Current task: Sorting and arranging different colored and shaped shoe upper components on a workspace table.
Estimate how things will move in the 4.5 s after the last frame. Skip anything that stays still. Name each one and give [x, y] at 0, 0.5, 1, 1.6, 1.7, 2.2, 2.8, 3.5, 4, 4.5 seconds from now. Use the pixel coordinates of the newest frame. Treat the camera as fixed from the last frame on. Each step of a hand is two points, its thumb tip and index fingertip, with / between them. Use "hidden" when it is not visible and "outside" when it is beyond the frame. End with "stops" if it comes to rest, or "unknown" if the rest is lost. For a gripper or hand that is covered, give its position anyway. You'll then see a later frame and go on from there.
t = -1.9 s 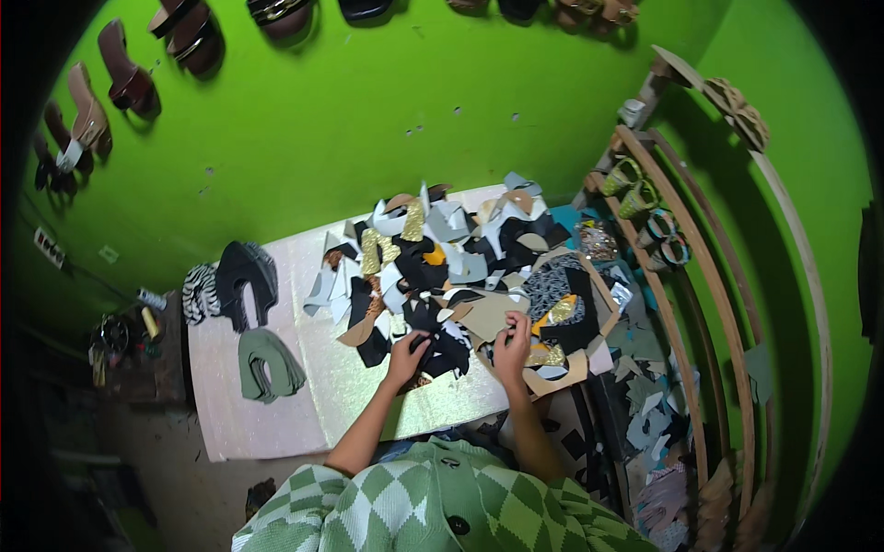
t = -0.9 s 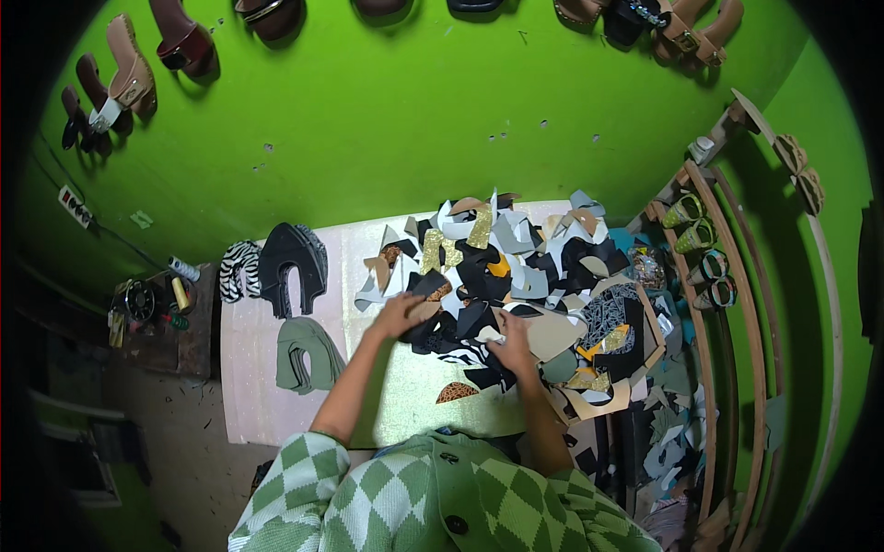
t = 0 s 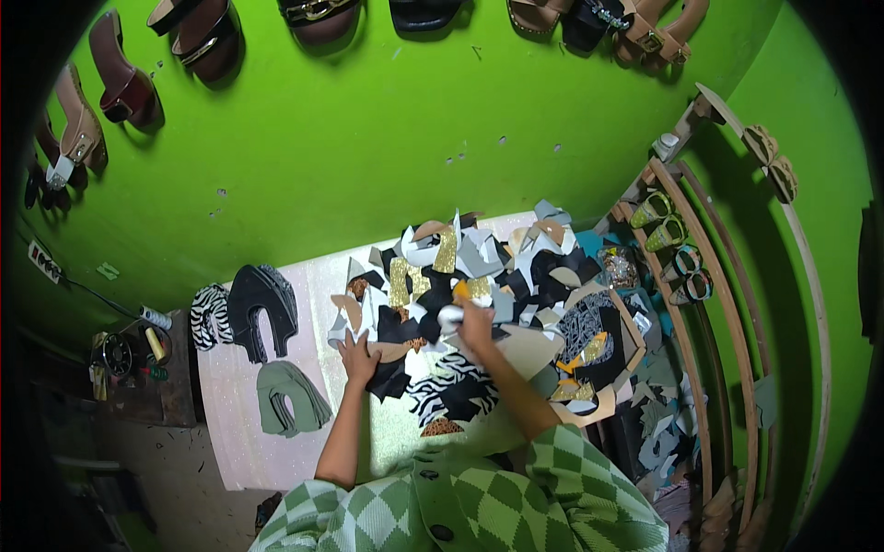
bunch of gray mesh and pale blue cutouts: [586, 326] [586, 326] [586, 326] [586, 326] [586, 326] [580, 319] [631, 330] [601, 327] [594, 346] [586, 336]
black and orange scraps: [447, 294] [430, 303] [415, 292] hidden hidden hidden hidden hidden hidden hidden
left hand: [375, 354]/[360, 333] [372, 345]/[368, 333] [377, 336]/[372, 321] [372, 328]/[375, 320] [377, 327]/[381, 317] [432, 339]/[431, 328] [520, 367]/[527, 339] [530, 365]/[528, 337] [560, 358]/[557, 334] [556, 347]/[548, 328]
right hand: [447, 328]/[454, 298] [448, 321]/[449, 295] [469, 279]/[489, 250] [442, 354]/[428, 338] [465, 351]/[456, 331] [546, 344]/[580, 312] [630, 355]/[637, 333] [607, 339]/[603, 331] [596, 333]/[597, 316] [557, 384]/[589, 328]

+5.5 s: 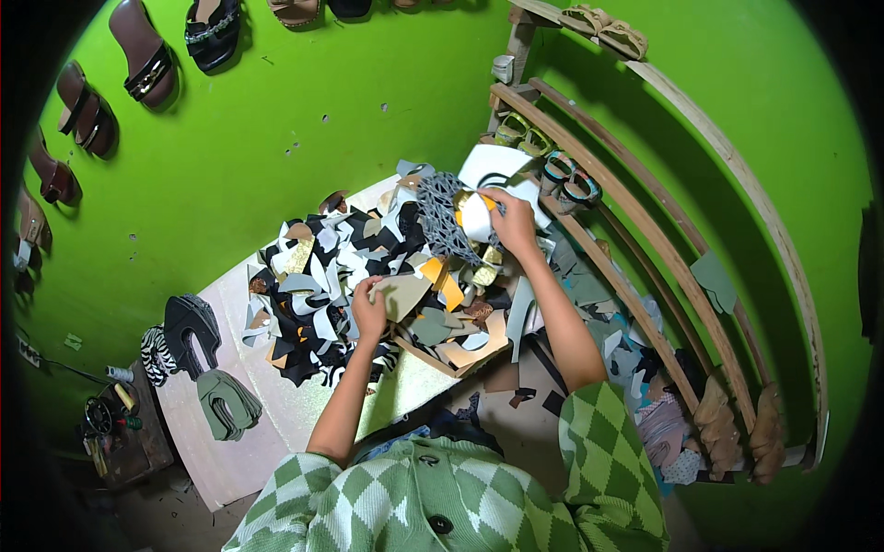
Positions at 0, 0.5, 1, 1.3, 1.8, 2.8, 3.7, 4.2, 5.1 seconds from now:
green U-shaped upper piece: hidden hidden hidden [396, 300] [328, 282] [338, 351] [317, 416] [322, 414] [321, 408]
bunch of gray mesh and pale blue cutouts: [467, 210] [375, 232] [401, 220] [413, 219] [419, 215] [425, 234] stops
left hand: [377, 293]/[378, 279] [350, 309]/[349, 297] [404, 280]/[382, 258] [369, 276]/[370, 279] [330, 302]/[329, 297] [347, 363]/[344, 361] [316, 439]/[301, 416] [321, 439]/[305, 409] [333, 425]/[311, 405]
right hand: [493, 209]/[479, 190] [408, 219]/[391, 213] [424, 212]/[417, 201] [429, 215]/[427, 212] [408, 220]/[408, 202] [379, 296]/[364, 277] [348, 402]/[339, 390] [352, 424]/[324, 408] [451, 334]/[460, 326]

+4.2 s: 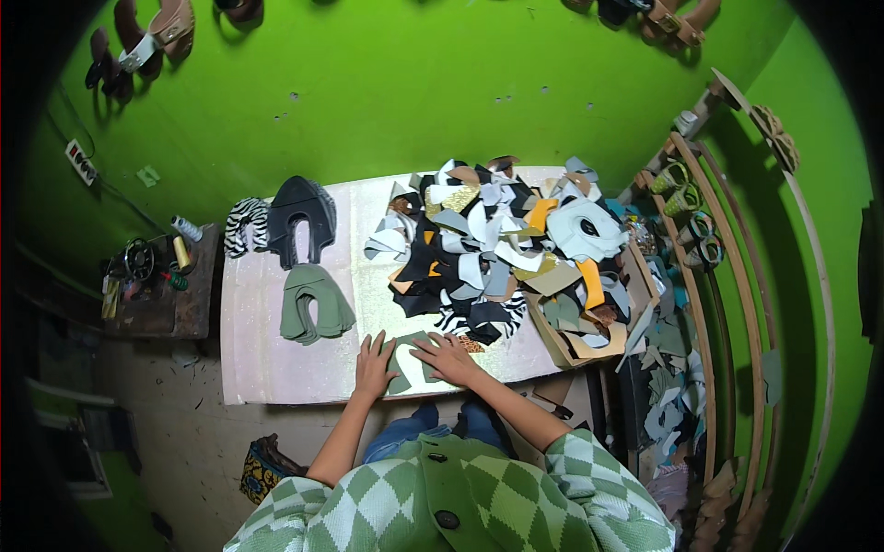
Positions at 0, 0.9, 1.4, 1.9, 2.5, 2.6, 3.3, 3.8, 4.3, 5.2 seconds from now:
green toe cap piece: [561, 312] [561, 312] [561, 312] [544, 310] [559, 300] [565, 304] [472, 308] [409, 323] [402, 332] [402, 332]
left hand: [395, 377]/[394, 342] [417, 368]/[406, 340] [424, 382]/[409, 358] [416, 383]/[399, 361] [405, 365]/[391, 347] [398, 362]/[385, 343] [396, 332]/[398, 320] [395, 330]/[391, 328] [389, 344]/[381, 344] [386, 349]/[380, 344]
right hand: [435, 374]/[416, 348] [563, 327]/[572, 323] [583, 304]/[591, 292] [557, 310]/[560, 303] [568, 294]/[575, 283] [570, 298]/[578, 288] [483, 307]/[483, 306] [422, 329]/[422, 319] [419, 332]/[429, 329] [428, 342]/[428, 335]

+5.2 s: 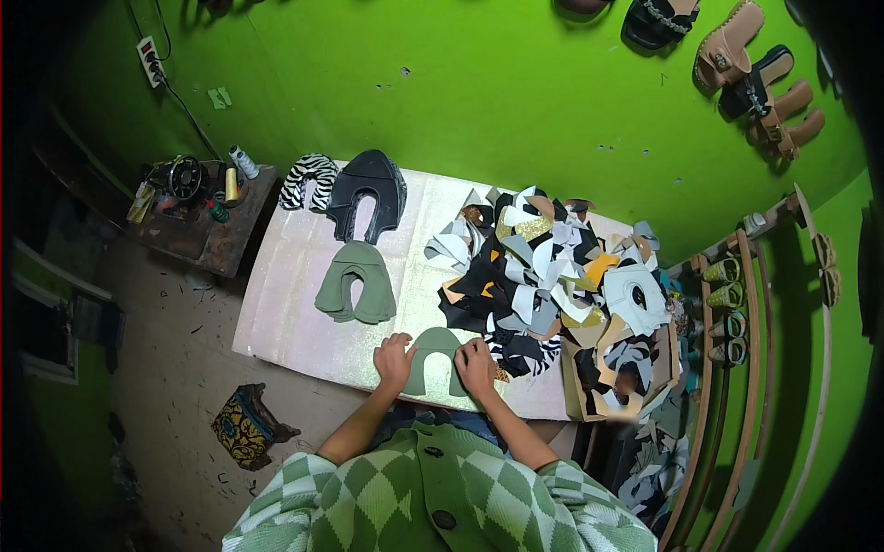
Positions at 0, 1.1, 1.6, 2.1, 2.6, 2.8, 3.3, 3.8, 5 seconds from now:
stack of green shoe uppers: [356, 280] [356, 280] [356, 280] [354, 281] [359, 281] [363, 283] [368, 287] [371, 284] [296, 244]
green U-shaped upper piece: [437, 363] [398, 330] [358, 282] [352, 278] [358, 279] [363, 281] [368, 286] [372, 283] [298, 244]
green toe cap piece: [437, 338] [400, 307] [365, 256] [361, 255] [363, 257] [370, 259] [375, 262] [381, 259] [304, 224]
left hand: [415, 349]/[410, 342] [370, 318]/[366, 318] [346, 265]/[343, 263] [345, 262]/[339, 252] [356, 266]/[343, 245] [354, 263]/[333, 260] [359, 266]/[347, 287] [364, 262]/[350, 278] [292, 232]/[278, 231]
right hand: [458, 355]/[461, 348] [423, 314]/[426, 315] [389, 268]/[393, 271] [381, 276]/[384, 256] [370, 277]/[374, 253] [382, 269]/[400, 255] [385, 269]/[404, 291] [388, 266]/[407, 288] [318, 229]/[337, 243]

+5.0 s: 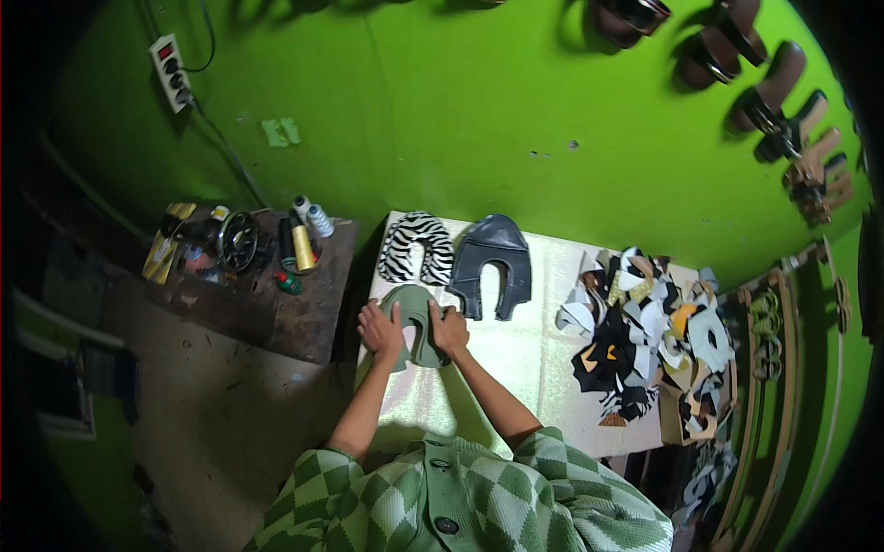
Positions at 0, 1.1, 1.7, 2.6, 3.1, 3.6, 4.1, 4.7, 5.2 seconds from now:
stack of green shoe uppers: [412, 323] [433, 336] stops
jagged green scrap: hidden hidden hidden hidden hidden [712, 391] [712, 391] [713, 379] [713, 367]
curved tan strip: hidden [701, 427] [701, 420] [701, 410] [701, 409] [701, 380] [692, 408] [719, 386] [724, 384]
left hand: [396, 305]/[374, 302] [616, 387]/[623, 370] [665, 392]/[681, 376] [681, 383]/[679, 379] [679, 347]/[677, 348] [676, 386]/[682, 363] [673, 380]/[680, 365] [674, 381]/[683, 364] [692, 376]/[691, 363]
right hand: [432, 302]/[446, 312] [657, 404]/[666, 395] [678, 395]/[688, 386] [703, 406]/[710, 399] [697, 408]/[705, 401] [682, 406]/[689, 394] [674, 391]/[673, 379] [696, 407]/[695, 406] [704, 385]/[707, 378]

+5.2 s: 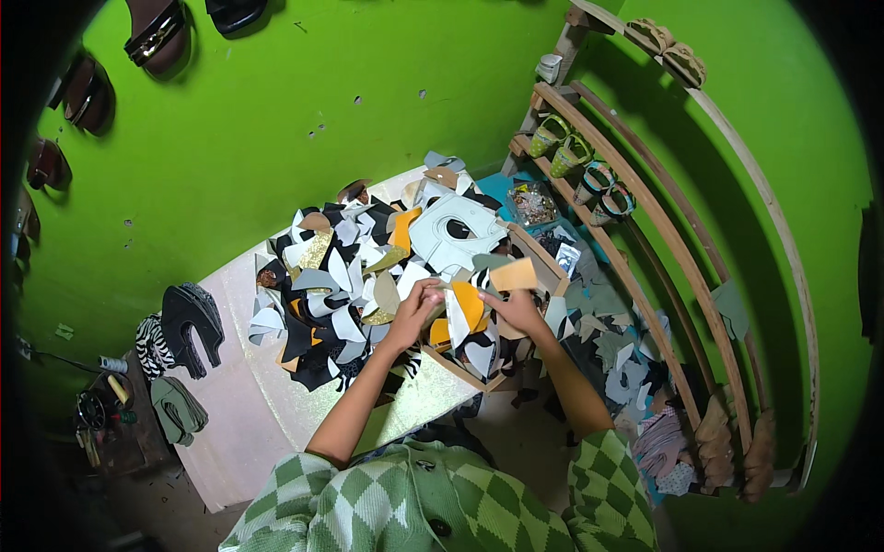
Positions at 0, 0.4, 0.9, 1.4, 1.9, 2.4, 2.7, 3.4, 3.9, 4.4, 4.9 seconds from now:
pale blue U-shaped upper piece: [555, 316] [555, 316] [555, 316] [555, 316] [555, 316] [555, 316] [554, 324] [523, 288] [501, 290] [514, 265] [525, 267]
jagged green scrap: [488, 264] [475, 267] [482, 254] [472, 250] stops
curved tan strip: [514, 277] [507, 260] [514, 326] [502, 330] [486, 252] [478, 273] [478, 273] [478, 273] [478, 273] hidden hidden
long orange upper piece: [446, 328] [446, 328] [446, 328] [477, 304] [472, 308] [487, 311] [490, 314] [483, 317] [449, 328] [468, 305] [457, 327]
orange half-round piece: [468, 302] [450, 289] [432, 304] hidden hidden hidden hidden hidden hidden hidden hidden
left hand: [439, 302]/[434, 285] [431, 290]/[433, 287] [432, 279]/[430, 266] [442, 304]/[437, 286] [441, 320]/[443, 301] [457, 313]/[457, 309] [463, 326]/[466, 306] [455, 316]/[461, 309] [430, 340]/[422, 305] [416, 344]/[413, 311] [418, 338]/[415, 311]
right hand: [479, 297]/[486, 282] [480, 280]/[481, 265] [495, 265]/[501, 229] [494, 331]/[502, 278] [514, 274]/[517, 250] [497, 297]/[508, 258] [537, 300]/[564, 276] [521, 279]/[550, 255] [455, 355]/[450, 350] [492, 323]/[486, 323] [512, 318]/[503, 310]

